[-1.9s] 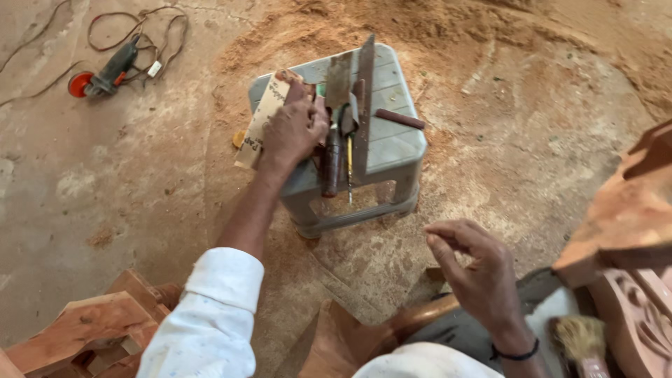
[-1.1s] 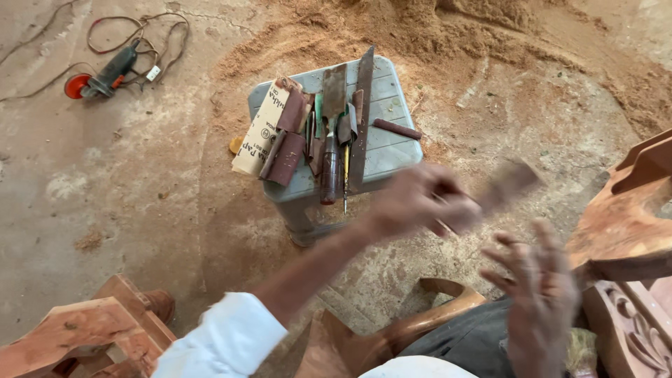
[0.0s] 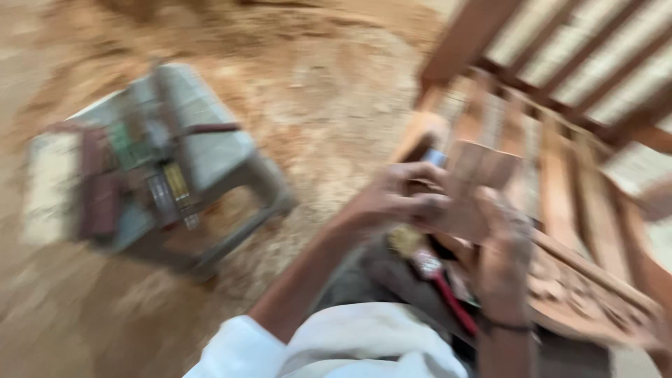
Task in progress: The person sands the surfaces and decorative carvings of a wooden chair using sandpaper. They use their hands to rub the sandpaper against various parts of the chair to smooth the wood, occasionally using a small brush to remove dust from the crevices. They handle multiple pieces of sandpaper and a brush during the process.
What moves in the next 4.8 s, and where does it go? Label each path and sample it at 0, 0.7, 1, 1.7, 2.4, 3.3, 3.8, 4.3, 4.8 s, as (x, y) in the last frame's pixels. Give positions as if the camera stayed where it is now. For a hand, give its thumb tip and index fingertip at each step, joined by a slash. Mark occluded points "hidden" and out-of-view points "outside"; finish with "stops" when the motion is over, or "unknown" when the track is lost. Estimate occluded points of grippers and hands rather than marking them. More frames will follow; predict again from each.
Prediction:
worn creased pinkish-brown sandpaper: (475, 187) (486, 220) (497, 234) (490, 225) hidden (488, 187) (402, 184) (408, 194) (402, 206)
large cream printed sandpaper sheet: (52, 187) (52, 187) (52, 187) (52, 187) (52, 187) (129, 174) (137, 170) (141, 163) (137, 189)
wide chisel with dark red handle: (147, 163) (147, 163) (147, 163) (147, 163) (147, 163) (147, 163) (147, 163) (147, 163) (198, 165)
left hand: (447, 198)/(453, 189) (459, 218)/(460, 204) (498, 221)/(490, 201) (470, 213)/(471, 204) (491, 192)/(502, 177) (152, 173)/(117, 172) (148, 168)/(141, 173) (159, 164)/(124, 164) (260, 197)/(212, 172)
right hand: (480, 199)/(473, 195) (517, 221)/(513, 211) (505, 220)/(506, 220) (543, 224)/(534, 217) (469, 182)/(477, 190) (454, 180)/(456, 177) (423, 186)/(421, 179) (426, 197)/(424, 185) (421, 205)/(420, 193)

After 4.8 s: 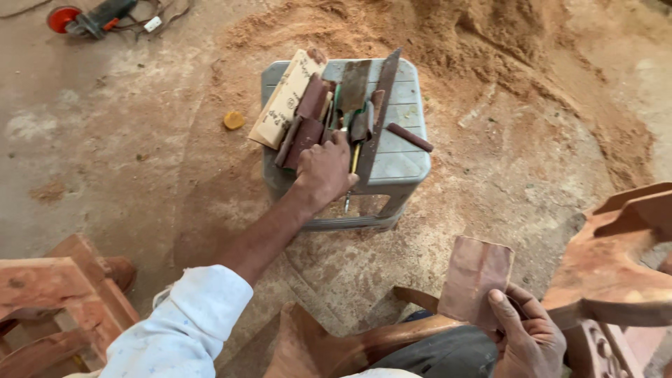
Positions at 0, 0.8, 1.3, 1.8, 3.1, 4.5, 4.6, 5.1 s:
worn creased pinkish-brown sandpaper: (476, 280) (479, 288) (472, 289) (466, 285) (458, 283) (448, 279) (445, 274) (369, 154)
folded dark brown sandpaper: (328, 139) (328, 139) (328, 139) (328, 139) (328, 139) (335, 123) (336, 111) (321, 80)
wide chisel with dark red handle: (346, 121) (366, 125) (357, 127) stops
left hand: (358, 178)/(336, 130) (389, 169)/(366, 124) (333, 147)/(326, 131) (357, 171)/(337, 124) (348, 166)/(345, 136) (340, 120)/(338, 119) (341, 105)/(342, 104) (333, 83)/(331, 50)
right hand: (498, 295)/(502, 283) (498, 301)/(503, 289) (493, 304)/(492, 291) (488, 299)/(487, 287) (478, 297)/(476, 286) (471, 291)/(468, 281) (466, 283)/(463, 272) (392, 166)/(401, 147)

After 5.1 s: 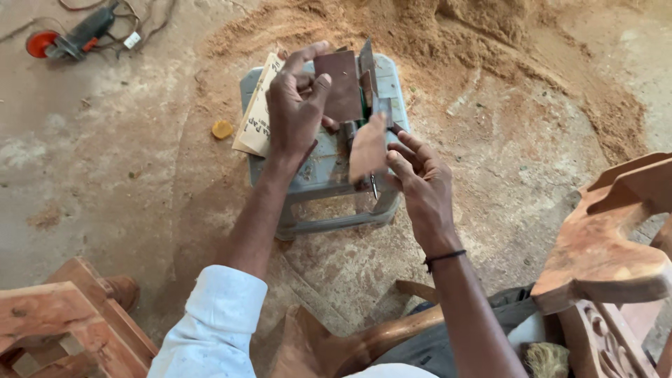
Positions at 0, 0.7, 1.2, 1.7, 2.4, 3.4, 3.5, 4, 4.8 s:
worn creased pinkish-brown sandpaper: (369, 147) (321, 109) stops
folded dark brown sandpaper: (337, 86) outside outside outside outside outside outside outside outside
left hand: (327, 78)/(323, 45) (554, 195)/(549, 161) (641, 295)/(638, 254) (631, 338)/(649, 298) outside/(666, 370) outside/(659, 377) outside/(658, 377) outside/(642, 376) (632, 366)/(630, 368)
right hand: (395, 158)/(402, 139) (547, 235)/(534, 215) (634, 341)/(621, 314) outside outside outside outside outside outside

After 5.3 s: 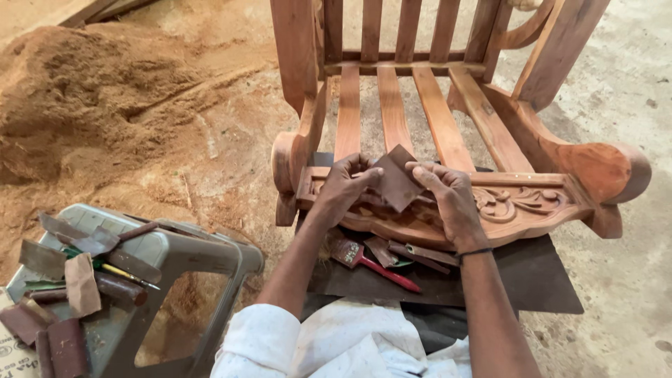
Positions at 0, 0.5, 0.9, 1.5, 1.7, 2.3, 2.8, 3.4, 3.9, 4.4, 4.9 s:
folded dark brown sandpaper: (397, 178) (391, 180) (396, 178) (391, 177) (390, 177) (386, 178) (384, 179) (382, 176) (394, 169) (402, 168) (406, 175)
left hand: (380, 172)/(376, 172) (380, 173)/(383, 160) (378, 168)/(382, 166) (371, 165)/(377, 166) (370, 163)/(378, 164) (366, 161)/(376, 166) (365, 160)/(375, 167) (362, 160)/(374, 167) (358, 155)/(372, 165) (377, 163)/(382, 163) (383, 171)/(384, 170)
right hand: (416, 171)/(406, 166) (408, 184)/(405, 164) (408, 187)/(410, 153) (404, 187)/(399, 169) (406, 193)/(398, 170) (404, 203)/(395, 174) (396, 203)/(389, 172) (395, 197)/(387, 173) (410, 174)/(401, 169) (406, 176)/(405, 167) (409, 177)/(412, 158)

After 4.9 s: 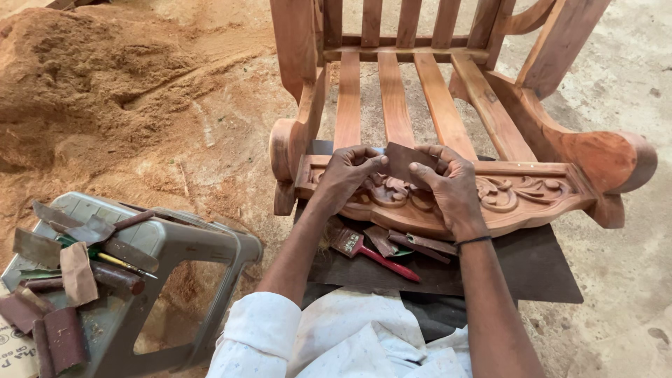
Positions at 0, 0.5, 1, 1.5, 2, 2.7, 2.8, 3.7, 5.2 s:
folded dark brown sandpaper: (410, 165) (396, 164) (357, 165) (401, 167) (407, 204) (409, 207) (411, 201) (414, 198) (415, 196)
carved wooden chair: (428, 100) (428, 100) (443, 106) (450, 116) (452, 122) (449, 121) (452, 116) (447, 116) (445, 115)
left hand: (385, 161)/(387, 160) (377, 150)/(375, 157) (359, 138)/(355, 143) (419, 162)/(413, 137) (400, 211)/(419, 196) (376, 248)/(423, 192) (374, 241)/(421, 190) (406, 208)/(419, 193) (410, 206)/(422, 190)
right hand: (412, 167)/(416, 148) (410, 161)/(408, 160) (498, 161)/(492, 159) (489, 167)/(484, 167) (488, 173)/(484, 171) (482, 174)/(483, 168) (479, 175)/(481, 171) (477, 176)/(479, 172) (482, 172)/(481, 170)

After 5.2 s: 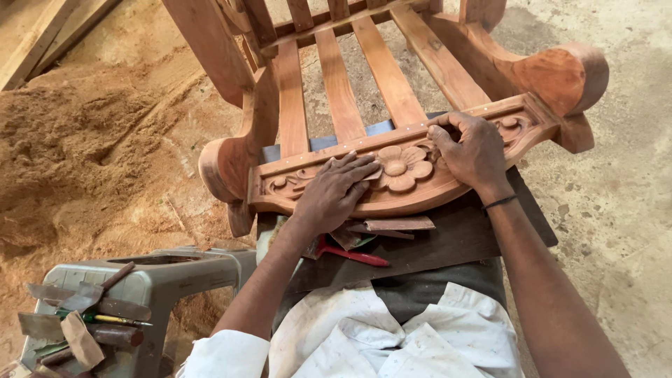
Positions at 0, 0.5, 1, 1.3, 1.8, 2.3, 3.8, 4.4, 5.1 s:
folded dark brown sandpaper: (371, 171) (367, 166) (348, 145) (367, 146) (417, 137) (445, 123) (438, 133) stops
left hand: (367, 183)/(377, 163) (362, 167)/(366, 155) (341, 145)/(355, 154) (364, 129)/(370, 128) (398, 131)/(404, 132) (358, 155)/(347, 135) (345, 148)/(346, 141) stops
right hand: (431, 127)/(432, 124) (431, 127)/(432, 125) (433, 127)/(434, 127) (433, 121)/(431, 122) (417, 141)/(415, 126) (448, 118)/(447, 108) (440, 120)/(435, 121) stops

